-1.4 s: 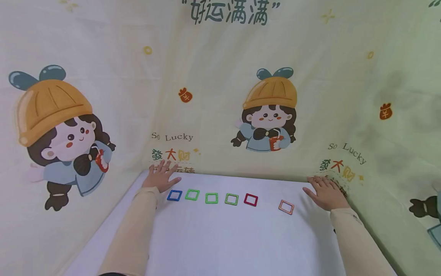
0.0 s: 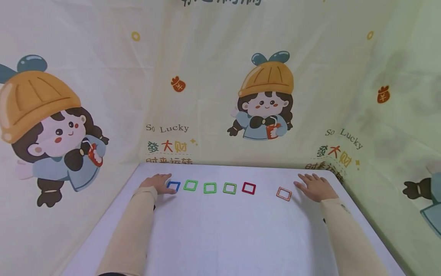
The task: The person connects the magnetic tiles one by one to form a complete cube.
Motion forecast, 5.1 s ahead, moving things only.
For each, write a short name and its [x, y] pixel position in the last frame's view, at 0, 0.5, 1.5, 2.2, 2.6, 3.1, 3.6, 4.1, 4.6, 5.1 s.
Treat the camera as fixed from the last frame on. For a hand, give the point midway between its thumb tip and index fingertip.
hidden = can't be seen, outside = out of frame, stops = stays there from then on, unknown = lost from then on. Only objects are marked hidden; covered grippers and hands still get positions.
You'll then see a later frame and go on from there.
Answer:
blue square magnetic tile: [173, 186] [173, 187] [180, 204] [214, 221] [230, 230] [232, 232] stops
orange square magnetic tile with blue back: [284, 194] [284, 194] [284, 193] [283, 193] [283, 193] [283, 193] [283, 192] [284, 196] [283, 199] [279, 203]
left hand: [171, 185] [169, 192] [174, 207] [209, 226] [224, 234] [228, 235] stops
right hand: [299, 181] [290, 194] [288, 198] [288, 197] [288, 197] [286, 197] [286, 197] [285, 199] [283, 201] [280, 204]

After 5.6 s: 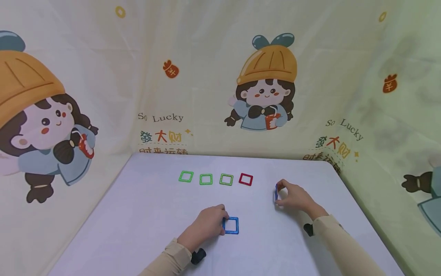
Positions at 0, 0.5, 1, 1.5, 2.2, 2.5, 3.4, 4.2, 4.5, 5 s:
orange square magnetic tile with blue back: [276, 195] [275, 195] [273, 195] [269, 197] [266, 200] [264, 201] [255, 208] [252, 214] [251, 214] [248, 216]
right hand: [277, 197] [275, 197] [272, 198] [270, 200] [266, 203] [264, 205] [256, 210] [252, 216] [251, 217] [248, 219]

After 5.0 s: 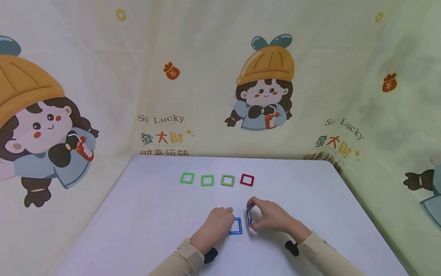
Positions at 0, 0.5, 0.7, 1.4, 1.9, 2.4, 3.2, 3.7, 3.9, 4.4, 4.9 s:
orange square magnetic tile with blue back: [249, 216] [247, 221] [246, 222] [243, 222] stops
left hand: [228, 227] [228, 226] [228, 225] [227, 226] [226, 227] [227, 228] [188, 183] [190, 183] [189, 183] [187, 183] [192, 181]
right hand: [249, 219] [246, 225] [245, 225] [242, 225] [241, 225] [240, 227] stops

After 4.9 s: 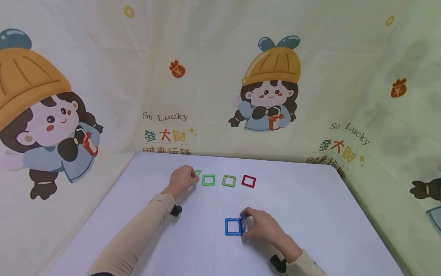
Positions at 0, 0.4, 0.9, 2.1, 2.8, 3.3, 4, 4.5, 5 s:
green square magnetic tile: [196, 175] [200, 177] [199, 175] [197, 171] [185, 179] [184, 178] [181, 178] stops
green square magnetic tile: [209, 179] [209, 179] [206, 180] [204, 178] [196, 182] stops
left hand: [193, 181] [195, 180] [194, 177] [188, 170] [177, 180] [191, 187] [192, 186] [180, 181] [177, 185]

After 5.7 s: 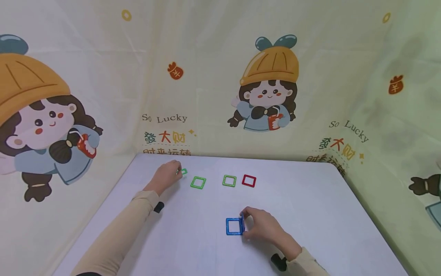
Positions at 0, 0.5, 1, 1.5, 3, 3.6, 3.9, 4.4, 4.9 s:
green square magnetic tile: [181, 173] [202, 177] [216, 189] [222, 197] [233, 212] [235, 214] stops
left hand: [177, 174] [199, 177] [214, 191] [222, 198] [234, 213] [237, 213] [237, 214] [237, 215] [228, 202]
right hand: [241, 229] [241, 229] [240, 229] [240, 230] [242, 228] [242, 228] [242, 226] [240, 219] [240, 220]

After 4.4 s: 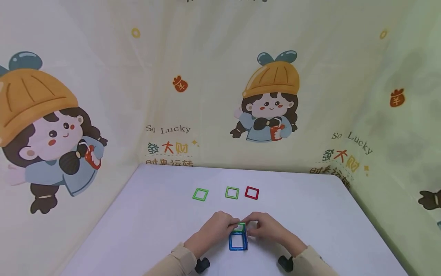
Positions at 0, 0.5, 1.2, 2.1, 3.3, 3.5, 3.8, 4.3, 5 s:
blue square magnetic tile: [238, 242] [238, 241] [237, 234] [237, 231] stops
green square magnetic tile: [238, 228] [238, 228] [242, 221] [248, 224] stops
green square magnetic tile: [201, 194] [201, 194] [201, 192] [205, 193] [211, 190] [214, 192] [221, 202] [226, 204] [232, 211]
left hand: [239, 227] [231, 213] [213, 199] [205, 199] [209, 199] [212, 202] [217, 205] [222, 206] [229, 211]
right hand: [243, 231] [243, 232] [246, 231] [248, 239] stops

